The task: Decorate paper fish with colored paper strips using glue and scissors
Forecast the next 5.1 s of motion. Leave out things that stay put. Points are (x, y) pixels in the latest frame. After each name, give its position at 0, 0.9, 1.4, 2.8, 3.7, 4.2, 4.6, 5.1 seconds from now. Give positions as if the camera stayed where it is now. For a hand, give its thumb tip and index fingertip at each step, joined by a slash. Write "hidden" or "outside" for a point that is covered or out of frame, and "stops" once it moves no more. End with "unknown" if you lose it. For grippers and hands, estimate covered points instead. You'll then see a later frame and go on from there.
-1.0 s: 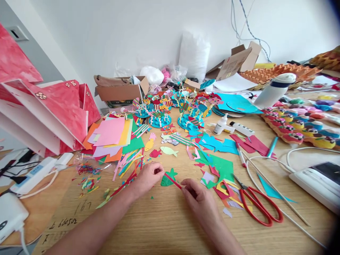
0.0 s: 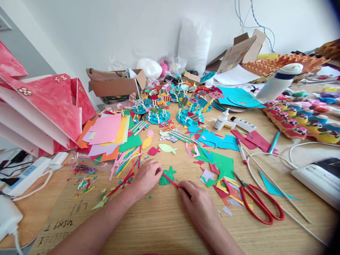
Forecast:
left hand: (159, 170)/(160, 175) (159, 171)/(161, 173) (159, 171)/(161, 175) (159, 171)/(161, 174) (155, 167)/(160, 169) (157, 177)/(164, 175) stops
right hand: (182, 187)/(177, 192) (184, 190)/(180, 196) (170, 178)/(165, 182) (177, 184)/(170, 188) (180, 188)/(176, 195) (181, 188)/(176, 195) (170, 176)/(167, 181) (167, 174)/(163, 179)

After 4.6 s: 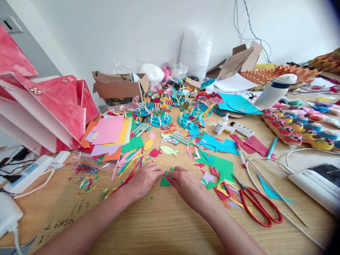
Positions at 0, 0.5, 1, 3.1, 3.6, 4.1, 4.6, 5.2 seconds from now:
yellow paper strip: hidden hidden hidden hidden hidden hidden (181, 203) (177, 190)
left hand: (159, 176)/(164, 177) (160, 176)/(164, 177) (160, 179)/(164, 177) (125, 162)/(127, 162) (123, 160)/(124, 160) (136, 168)/(138, 166) (171, 202)/(181, 204) (165, 182)/(166, 185)
right hand: (171, 177)/(168, 182) (169, 176)/(164, 180) (177, 185)/(171, 189) (193, 219)/(187, 217) unknown

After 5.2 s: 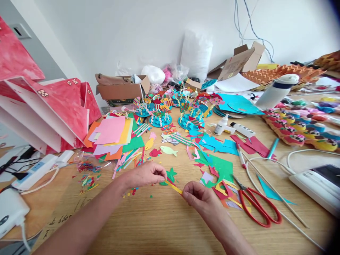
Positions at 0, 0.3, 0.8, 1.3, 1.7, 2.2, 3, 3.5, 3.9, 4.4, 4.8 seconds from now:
left hand: (164, 181)/(165, 183) (168, 182)/(171, 187) (166, 175)/(165, 181) (167, 179)/(165, 185) (169, 181)/(168, 185) (164, 176)/(161, 179) (163, 174)/(161, 178) (162, 175)/(161, 177) (161, 174)/(160, 177) stops
right hand: (183, 192)/(187, 198) (178, 193)/(178, 198) (183, 191)/(186, 202) (199, 190)/(194, 184) (185, 195)/(181, 201) (183, 197)/(180, 197) (185, 198)/(176, 200) stops

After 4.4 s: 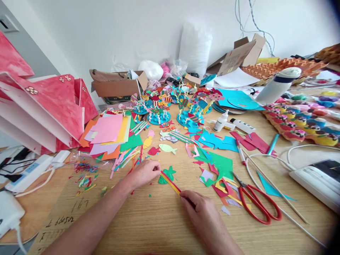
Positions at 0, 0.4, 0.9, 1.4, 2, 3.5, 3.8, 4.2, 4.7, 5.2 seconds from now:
left hand: (158, 172)/(157, 176) (158, 172)/(158, 176) (159, 171)/(158, 175) (159, 171)/(158, 175) (158, 172)/(158, 175) (157, 172)/(157, 176) (157, 172)/(158, 175) (156, 172)/(158, 175) (154, 168)/(157, 171) (157, 170)/(163, 172)
right hand: (184, 197)/(178, 200) (184, 198)/(177, 201) (184, 197)/(178, 200) (185, 197)/(178, 200) (184, 198)/(178, 201) (184, 196)/(178, 200) (185, 197)/(178, 201) (191, 201)/(184, 206) (177, 189)/(171, 190) (171, 183)/(166, 185)

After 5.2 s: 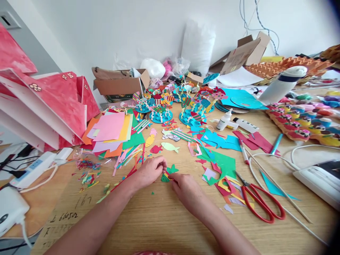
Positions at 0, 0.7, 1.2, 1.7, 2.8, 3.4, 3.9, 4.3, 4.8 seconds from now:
yellow paper strip: (169, 178) (171, 179) (175, 183) (173, 182) (173, 181) (176, 184) stops
left hand: (160, 168)/(166, 170) (160, 168)/(166, 171) (157, 161)/(164, 164) (163, 177)/(169, 173) (159, 170)/(167, 170) (130, 145)/(133, 145) (132, 152)/(133, 152) (131, 151)/(132, 151) (130, 148)/(133, 148)
right hand: (174, 181)/(168, 183) (178, 184)/(170, 185) (184, 186)/(175, 186) (184, 189)/(175, 184) (185, 190)/(176, 185) (187, 185)/(179, 182) (191, 200)/(184, 197) (190, 201)/(182, 199) (192, 202)/(184, 203)

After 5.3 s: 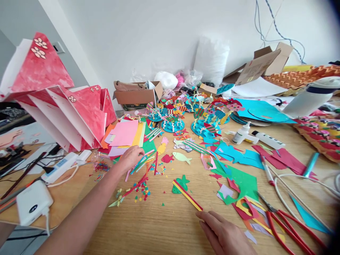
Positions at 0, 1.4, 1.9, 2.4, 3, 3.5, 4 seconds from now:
green paper strip: hidden (145, 155) (170, 175) (187, 205) (186, 201) (202, 188) (214, 180)
left hand: (141, 156)/(144, 158) (140, 154)/(143, 157) (160, 172)/(164, 177) (179, 198)/(182, 206) (176, 191)/(179, 197) (173, 180)/(176, 180) (191, 185)/(187, 184)
right hand: (205, 221)/(196, 221) (205, 218)/(199, 223) (205, 198)/(197, 191) (199, 211)/(199, 221) (197, 209)/(192, 208) (220, 195)/(222, 205) (198, 179)/(194, 184)

